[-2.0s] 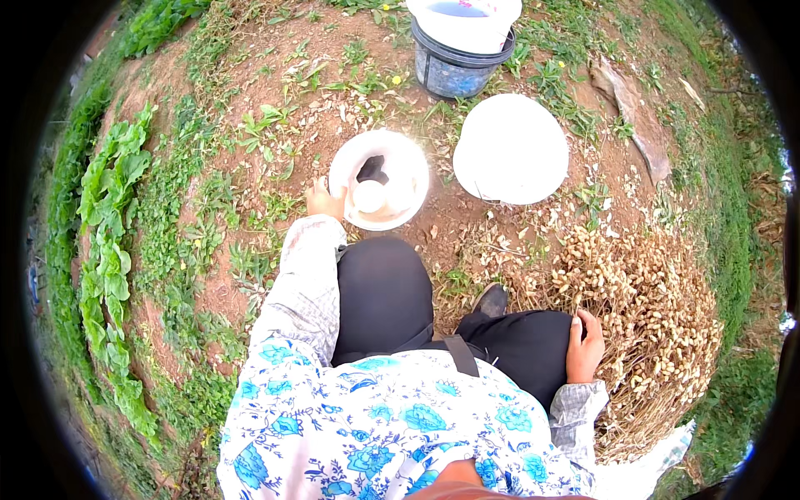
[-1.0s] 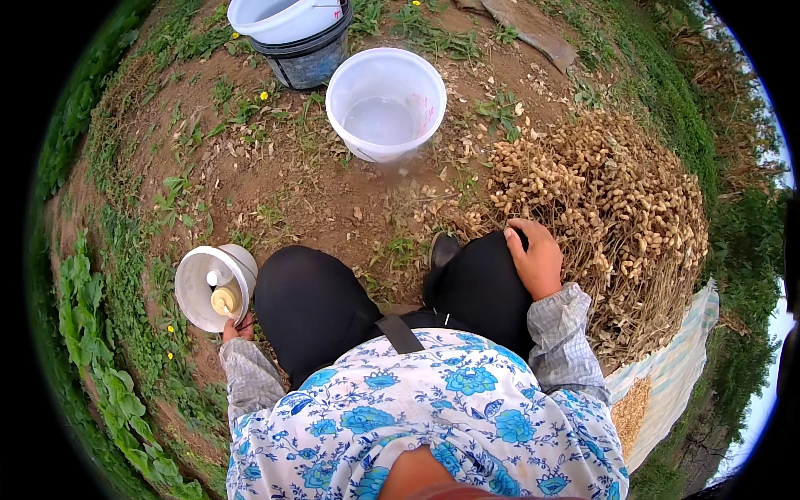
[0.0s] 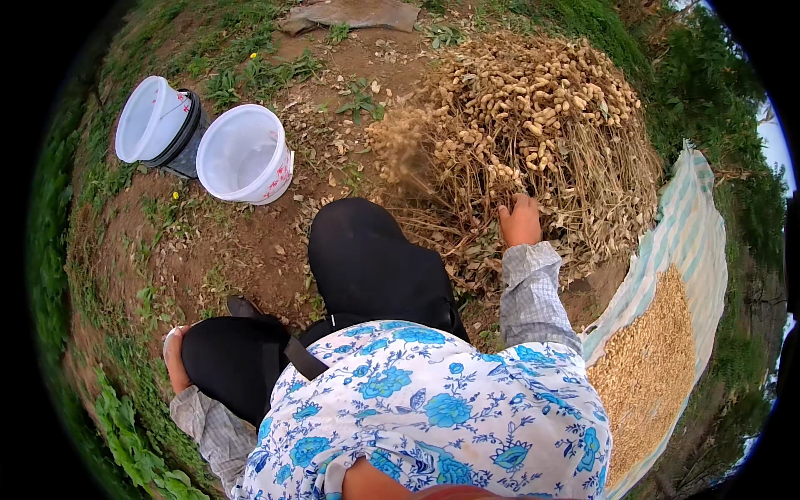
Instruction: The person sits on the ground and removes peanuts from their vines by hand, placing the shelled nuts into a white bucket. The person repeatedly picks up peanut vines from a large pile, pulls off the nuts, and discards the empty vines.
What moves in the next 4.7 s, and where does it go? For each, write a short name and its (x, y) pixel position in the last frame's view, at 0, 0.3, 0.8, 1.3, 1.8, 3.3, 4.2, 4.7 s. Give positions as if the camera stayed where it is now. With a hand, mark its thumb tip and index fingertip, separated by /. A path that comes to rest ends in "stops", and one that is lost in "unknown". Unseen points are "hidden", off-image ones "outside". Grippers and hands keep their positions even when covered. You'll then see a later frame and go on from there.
dried peanut vine: (505, 194) (502, 192) (495, 228) (611, 220) (724, 325) (191, 249) (190, 249) (201, 244)
left hand: (173, 330)/(185, 328) (174, 322)/(187, 321) (180, 308)/(193, 309) (183, 306)/(196, 306) (183, 302)/(195, 302) (196, 250)/(184, 236) (194, 248)/(183, 223) (207, 244)/(190, 231)
right hand: (504, 207)/(518, 195) (504, 210)/(520, 192) (505, 244)/(518, 223) (606, 233)/(624, 227) (718, 348)/(730, 337) (222, 275)/(205, 268) (213, 235)/(214, 225) (214, 206)/(216, 210)

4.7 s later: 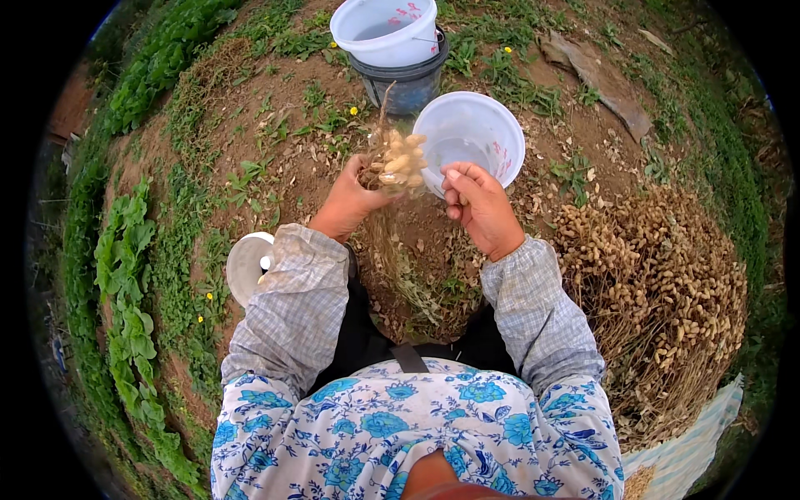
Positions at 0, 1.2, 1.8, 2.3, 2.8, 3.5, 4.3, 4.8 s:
dried peanut vine: (390, 182) (400, 185) (501, 170) (453, 170) (430, 181) (421, 176) (421, 179) (423, 183)
left hand: (402, 192)/(382, 158) (405, 199)/(396, 167) (488, 202)/(467, 171) (449, 193)/(442, 160) (434, 200)/(427, 164) (422, 190)/(404, 165) (420, 199)/(416, 167) (427, 200)/(421, 171)
right hand: (452, 173)/(446, 176) (472, 151)/(470, 134) (537, 151)/(525, 147) (511, 155)/(499, 153) (464, 170)/(455, 166) (452, 172)/(449, 171) (468, 149)/(466, 140) (442, 183)/(448, 166)

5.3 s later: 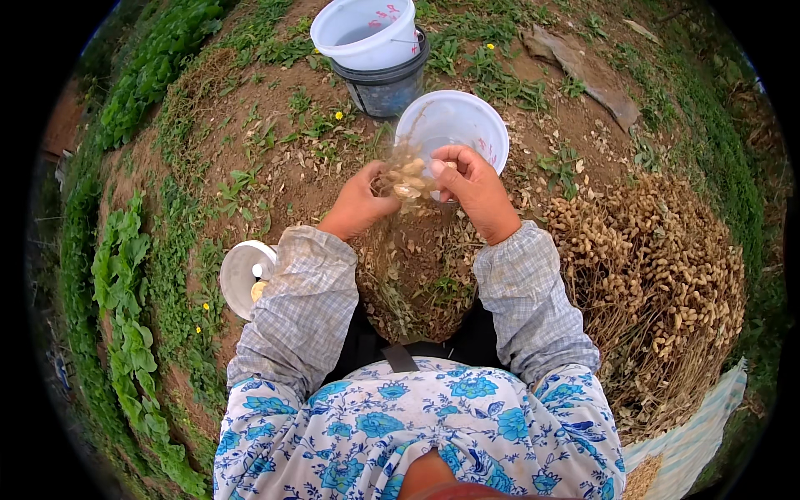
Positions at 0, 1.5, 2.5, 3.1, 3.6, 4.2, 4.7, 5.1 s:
dried peanut vine: (401, 186) (394, 183) (392, 181) (392, 182) (389, 180) (380, 178) (374, 177) (382, 175)
left hand: (402, 200)/(398, 170) (399, 197)/(391, 166) (397, 189)/(388, 158) (392, 192)/(386, 158) (395, 189)/(385, 158) (394, 181)/(379, 154) (389, 179)/(371, 157) (388, 184)/(387, 153)
right hand: (435, 164)/(434, 159) (442, 168)/(447, 142) (423, 176)/(425, 165) (455, 147)/(441, 143) (418, 180)/(420, 176) (413, 181)/(423, 154) (422, 171)/(432, 155) (404, 213)/(413, 180)

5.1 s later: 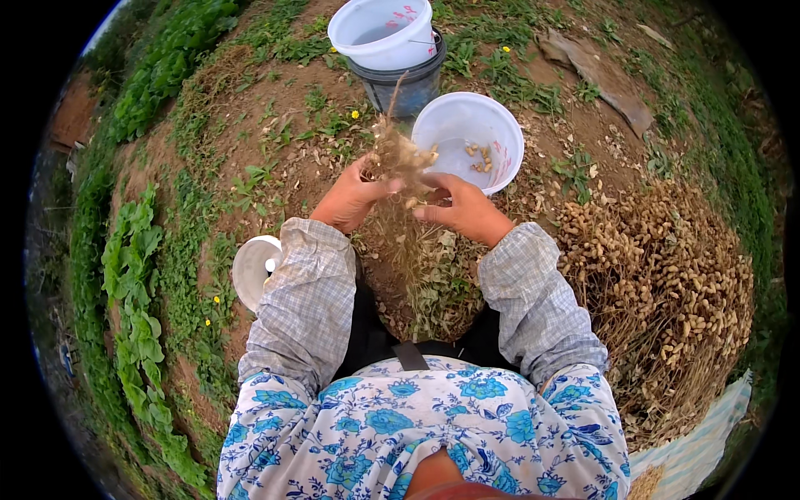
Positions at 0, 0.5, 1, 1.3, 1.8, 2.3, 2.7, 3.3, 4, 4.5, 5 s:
dried peanut vine: (398, 174) (413, 170) (396, 171) (395, 171) (387, 166) (409, 177) stops
left hand: (404, 182)/(404, 152) (413, 177)/(393, 141) (409, 177)/(386, 144) (415, 178)/(383, 144) (411, 176)/(386, 144) (422, 197)/(407, 152) (422, 193)/(403, 152) (424, 195)/(407, 154) (420, 189)/(403, 151) stops
right hand: (419, 212)/(428, 180) (411, 198)/(431, 183) (406, 211)/(423, 187) (424, 183)/(434, 162) (428, 184)/(430, 171) (433, 172)/(432, 168) (472, 136)/(479, 126) (433, 172)/(439, 157) (457, 153)/(452, 157) (439, 166)/(442, 156) (432, 173)/(445, 169)

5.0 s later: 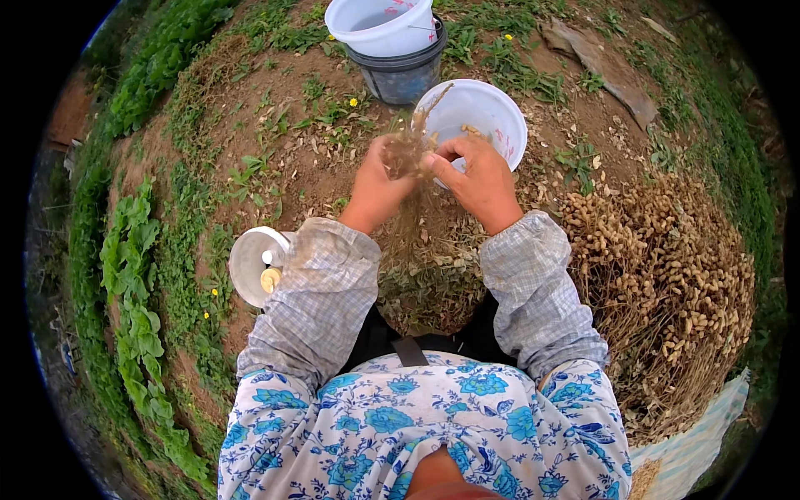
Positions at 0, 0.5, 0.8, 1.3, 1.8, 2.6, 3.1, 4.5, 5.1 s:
dried peanut vine: (406, 162) (409, 162) (409, 162) (409, 162) (415, 164) (402, 160) (395, 157) (385, 153) (407, 154)
left hand: (421, 173)/(399, 137) (429, 174)/(399, 135) (430, 174)/(401, 136) (418, 174)/(402, 135) (423, 179)/(412, 135) (421, 167)/(399, 137) (411, 161)/(386, 137) (396, 156)/(380, 132) (412, 169)/(402, 134)
right hand: (431, 162)/(445, 157) (431, 168)/(434, 160) (429, 170)/(432, 159) (468, 141)/(453, 139) (444, 149)/(450, 141) (427, 171)/(437, 153) (454, 151)/(454, 145) (467, 147)/(478, 126) (434, 163)/(436, 155)

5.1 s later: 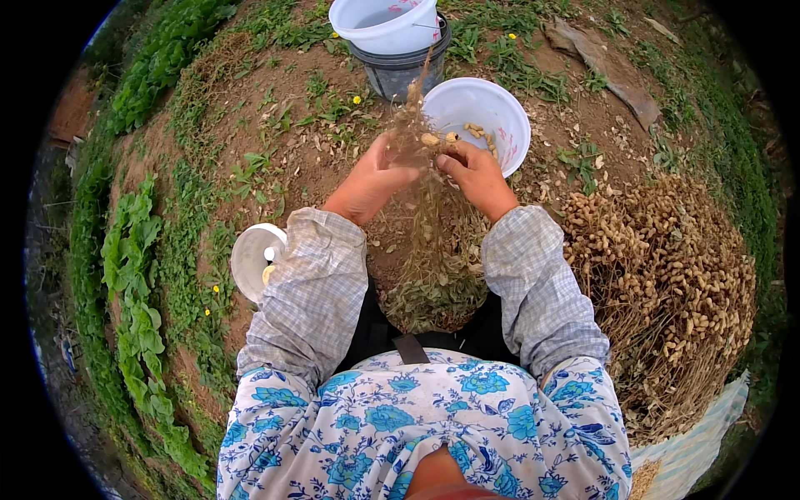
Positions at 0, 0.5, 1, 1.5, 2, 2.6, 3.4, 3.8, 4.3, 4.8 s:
dried peanut vine: (411, 151) (402, 150) (398, 149) (406, 148) (391, 150) (386, 165) (354, 140) (262, 120) (209, 171) (209, 171)
left hand: (416, 167)/(406, 131) (415, 156)/(410, 141) (411, 156)/(397, 136) (415, 160)/(399, 133) (402, 155)/(390, 131) (386, 179)/(400, 144) (362, 152)/(355, 121) (263, 133)/(246, 104) (276, 131)/(253, 101) (350, 234)/(359, 194)
right hand: (438, 161)/(440, 153) (417, 183)/(428, 169) (416, 197)/(420, 193) (437, 167)/(441, 158) (441, 167)/(438, 169) (475, 139)/(470, 130) (482, 143)/(475, 137) (487, 145)/(480, 139) (488, 158)/(482, 151) (611, 270)/(608, 265)

